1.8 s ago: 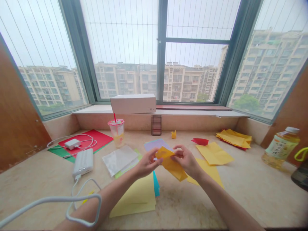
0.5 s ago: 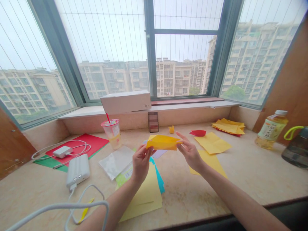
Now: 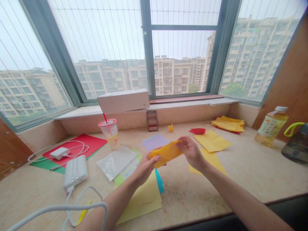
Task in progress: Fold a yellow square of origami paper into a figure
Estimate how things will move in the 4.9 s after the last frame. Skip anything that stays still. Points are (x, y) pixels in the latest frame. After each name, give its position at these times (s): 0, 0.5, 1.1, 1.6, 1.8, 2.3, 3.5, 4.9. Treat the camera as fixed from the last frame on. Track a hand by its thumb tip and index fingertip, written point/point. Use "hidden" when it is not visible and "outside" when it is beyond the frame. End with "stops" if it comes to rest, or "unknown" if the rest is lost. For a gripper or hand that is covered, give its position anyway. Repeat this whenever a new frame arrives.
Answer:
left hand: (161, 155)/(164, 146) (161, 152)/(164, 149) (164, 155)/(158, 148) (160, 154)/(164, 148) (157, 151)/(159, 143) (165, 158)/(156, 140) (166, 157)/(166, 162) (160, 153)/(158, 159)
right hand: (178, 143)/(178, 141) (173, 147)/(172, 148) (167, 158)/(165, 160) (170, 152)/(171, 149) (168, 160)/(163, 152) (171, 152)/(163, 152) (173, 146)/(168, 146) (167, 157)/(168, 163)

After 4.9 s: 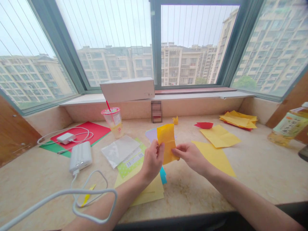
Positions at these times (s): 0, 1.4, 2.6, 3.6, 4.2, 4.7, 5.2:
yellow origami paper: (167, 142) (162, 139) (167, 143) (170, 149) (170, 154) (167, 150) (168, 147)
left hand: (163, 144)/(162, 151) (162, 140)/(164, 139) (165, 144)/(167, 142) (168, 146)/(167, 153) (165, 144)/(169, 151) (169, 147)/(168, 148) (169, 147)/(170, 163)
right hand: (171, 149)/(171, 156) (175, 152)/(170, 137) (172, 148)/(167, 149) (175, 144)/(172, 143) (175, 149)/(173, 150) (174, 144)/(169, 144) (172, 149)/(172, 154)

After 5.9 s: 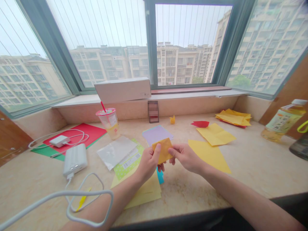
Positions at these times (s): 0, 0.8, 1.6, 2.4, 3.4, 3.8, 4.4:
yellow origami paper: (163, 150) (164, 148) (167, 151) (164, 162) (168, 161) (168, 160) (168, 159)
left hand: (162, 144)/(165, 156) (173, 159)/(166, 141) (155, 143)/(166, 140) (165, 148)/(168, 156) (168, 150)/(168, 153) (167, 149)/(166, 146) (167, 150)/(168, 151)
right hand: (167, 150)/(168, 159) (168, 152)/(164, 151) (175, 143)/(176, 143) (177, 158)/(165, 154) (176, 140)/(173, 140) (178, 138)/(174, 137) (176, 141)/(171, 139)

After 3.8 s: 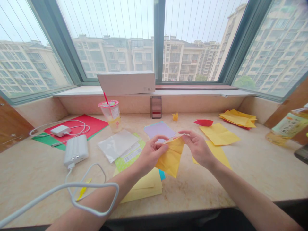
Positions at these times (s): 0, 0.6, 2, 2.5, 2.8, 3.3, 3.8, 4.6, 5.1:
yellow origami paper: (171, 157) (171, 155) (171, 159) (172, 158) (171, 158) (170, 159) (171, 173) (174, 161) (172, 152)
left hand: (171, 145)/(169, 143) (171, 146)/(171, 147) (171, 146)/(169, 151) (168, 144)/(169, 155) (169, 144)/(169, 154) (169, 144)/(167, 155) (174, 157)/(166, 168) (172, 151)/(178, 151) (168, 143)/(173, 149)
right hand: (183, 135)/(177, 133) (180, 137)/(175, 135) (178, 140)/(172, 140) (180, 139)/(173, 143) (180, 139)/(173, 144) (179, 140)/(174, 138) (174, 149)/(172, 156) (183, 143)/(182, 147) (181, 137)/(174, 130)

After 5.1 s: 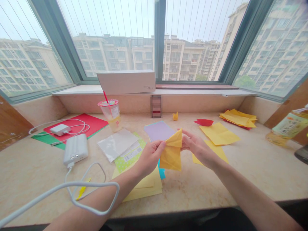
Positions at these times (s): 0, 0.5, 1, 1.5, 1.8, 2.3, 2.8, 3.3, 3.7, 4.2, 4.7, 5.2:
yellow origami paper: (172, 151) (173, 154) (177, 163) (178, 160) (176, 142) (168, 147) (172, 152) (168, 155) (168, 155) (169, 154) (170, 153) (167, 156)
left hand: (168, 143)/(173, 148) (171, 146)/(172, 154) (174, 152)/(169, 163) (175, 152)/(175, 160) (167, 141)/(165, 139) (169, 144)/(170, 149) (170, 146)/(172, 152) (167, 142)/(170, 150) (167, 142)/(168, 152) (166, 142)/(167, 144) (166, 145)/(167, 148) (163, 142)/(163, 148)
right hand: (182, 137)/(174, 130) (178, 143)/(171, 139) (179, 139)/(174, 142) (185, 134)/(178, 135) (181, 142)/(177, 140) (175, 149)/(167, 141) (174, 144)/(177, 139) (178, 150)/(169, 152) (179, 152)/(168, 153) (178, 150)/(172, 152) (177, 148)/(174, 145) (177, 152)/(168, 150)

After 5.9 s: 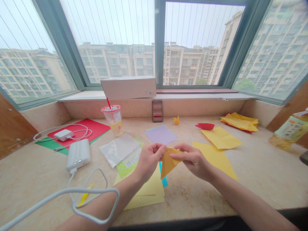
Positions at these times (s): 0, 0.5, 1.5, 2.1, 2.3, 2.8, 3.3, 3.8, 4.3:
yellow origami paper: (170, 160) (168, 156) (172, 147) (173, 149) (174, 149) (177, 151) (173, 158) (172, 161) (173, 158)
left hand: (168, 146)/(169, 150) (166, 145)/(164, 146) (174, 152)/(174, 154) (175, 154)/(173, 168) (177, 154)/(173, 166) (175, 155)/(175, 169) (168, 149)/(169, 157) (167, 146)/(165, 152) (167, 145)/(168, 143)
right hand: (180, 156)/(169, 157) (177, 156)/(170, 144) (175, 150)/(170, 145) (178, 149)/(173, 150) (178, 147)/(173, 149) (179, 148)/(174, 152) (175, 153)/(174, 159) stops

